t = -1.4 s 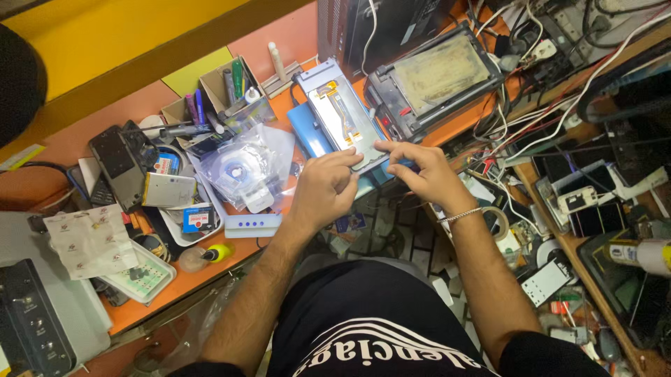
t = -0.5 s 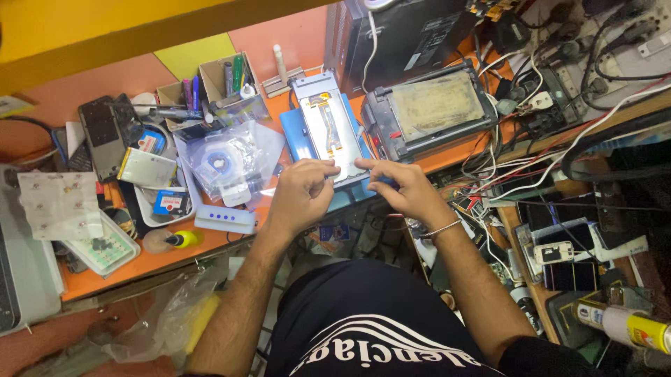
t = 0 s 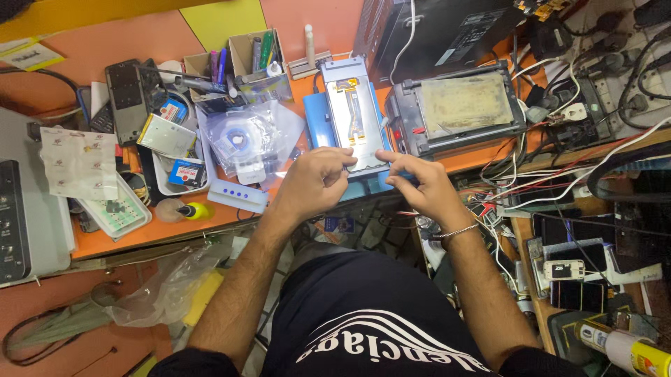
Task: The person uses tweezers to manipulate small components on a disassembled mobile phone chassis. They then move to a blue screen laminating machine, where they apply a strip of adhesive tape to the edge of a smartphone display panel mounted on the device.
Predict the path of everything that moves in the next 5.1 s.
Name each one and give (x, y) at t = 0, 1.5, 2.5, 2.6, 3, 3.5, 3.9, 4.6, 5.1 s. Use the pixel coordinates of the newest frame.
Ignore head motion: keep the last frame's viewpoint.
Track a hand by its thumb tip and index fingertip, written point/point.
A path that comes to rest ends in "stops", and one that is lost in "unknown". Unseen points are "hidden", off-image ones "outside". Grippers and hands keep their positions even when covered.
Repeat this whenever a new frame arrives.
blue-handled tool: (405, 178) (438, 168) (440, 223) (440, 221) (442, 216) (439, 223) (437, 226) stops
left hand: (343, 176)/(325, 185) (261, 194)/(266, 190) (182, 240)/(176, 216) (323, 241)/(316, 203) (357, 210)/(342, 185) (365, 214)/(349, 152) (359, 226)/(349, 159) (357, 229)/(347, 160) (377, 159)/(351, 113)
right hand: (390, 181)/(392, 175) (419, 163)/(421, 163) (424, 216)/(427, 210) (379, 236)/(381, 224) (420, 207)/(423, 204) (424, 219)/(427, 218) (420, 223)/(422, 220) (416, 223)/(418, 221) (414, 226)/(416, 223)

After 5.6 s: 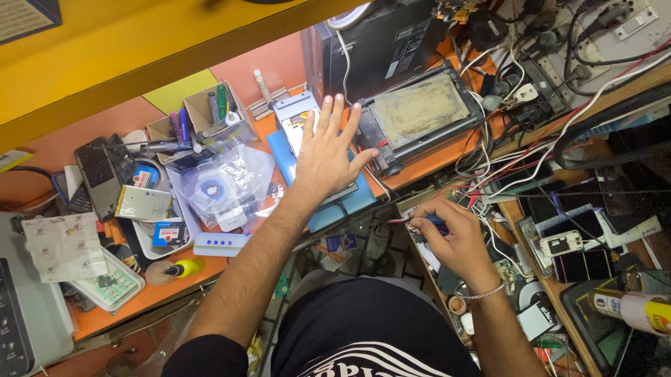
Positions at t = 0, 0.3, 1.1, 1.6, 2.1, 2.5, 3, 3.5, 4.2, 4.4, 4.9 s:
blue-handled tool: (433, 221) (433, 221) (446, 210) (433, 144) (411, 58) (415, 59) (417, 65) (418, 63) (416, 44) (418, 41) (423, 33)
left hand: (378, 152)/(356, 104) (376, 151)/(353, 104) (398, 233)/(401, 240) (359, 151)/(337, 159) (353, 87)/(333, 104) (356, 85)/(334, 99) (350, 87)/(332, 100) (348, 89)/(328, 100) (351, 90)/(330, 101) (345, 89)/(324, 101) (347, 95)/(324, 109)
right hand: (416, 219)/(418, 215) (415, 220)/(419, 216) (425, 206)/(431, 200) (409, 142)/(415, 140) (391, 56)/(395, 56) (393, 57)/(401, 58) (395, 62)/(404, 64) (396, 62)/(402, 61) (396, 43)/(401, 42) (397, 42)/(403, 40) (401, 35)/(406, 34)

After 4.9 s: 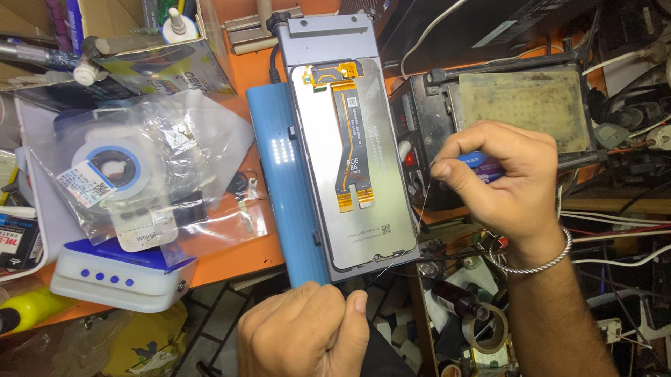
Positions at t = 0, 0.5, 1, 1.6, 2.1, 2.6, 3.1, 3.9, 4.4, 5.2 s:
blue-handled tool: (477, 162) (481, 156) (477, 177) (479, 201) (486, 137) (497, 196) (485, 139) (503, 193) (509, 179) (557, 221)
thin cutting wire: (413, 247) (417, 252) (404, 267) (401, 274) (421, 260) (407, 282) (422, 270) (406, 264) (413, 269) hidden
left hand: (355, 295)/(318, 338) (358, 303)/(319, 346) (326, 305)/(289, 357) (293, 321)/(260, 373) (384, 307)/(321, 344) (314, 325)/outside (380, 317)/(311, 360) (317, 316)/(271, 373) (336, 318)/(283, 375) (320, 307)/(277, 351)
right hand: (434, 162)/(445, 161) (439, 153)/(449, 154) (436, 175)/(449, 173) (437, 198)/(449, 199) (448, 128)/(459, 136) (454, 197)/(470, 200) (446, 135)/(460, 142) (464, 189)/(476, 193) (470, 169)/(480, 174) (507, 207)/(515, 205)

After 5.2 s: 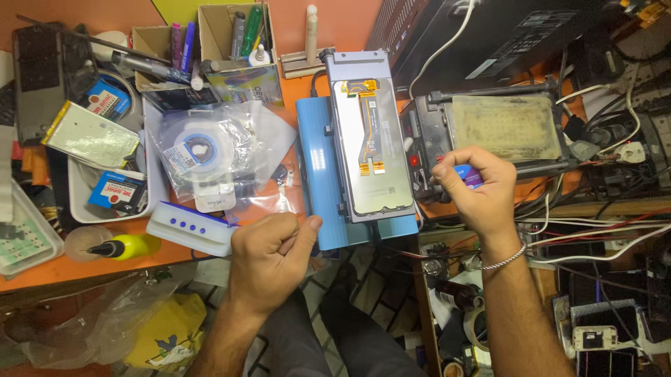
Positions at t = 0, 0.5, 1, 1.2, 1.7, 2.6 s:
blue-handled tool: (467, 175) (477, 194) (462, 203) (464, 204) (479, 223) (455, 204)
left hand: (314, 222)/(283, 251) (325, 265)/(290, 298) (356, 314)/(326, 355) (369, 323)/(341, 362) (379, 347)/outside (379, 334)/(356, 369)
right hand: (437, 167)/(442, 167) (446, 188)/(451, 188) (435, 202)/(440, 200) (438, 203)/(443, 201) (448, 222)/(454, 221) (430, 208)/(432, 206)

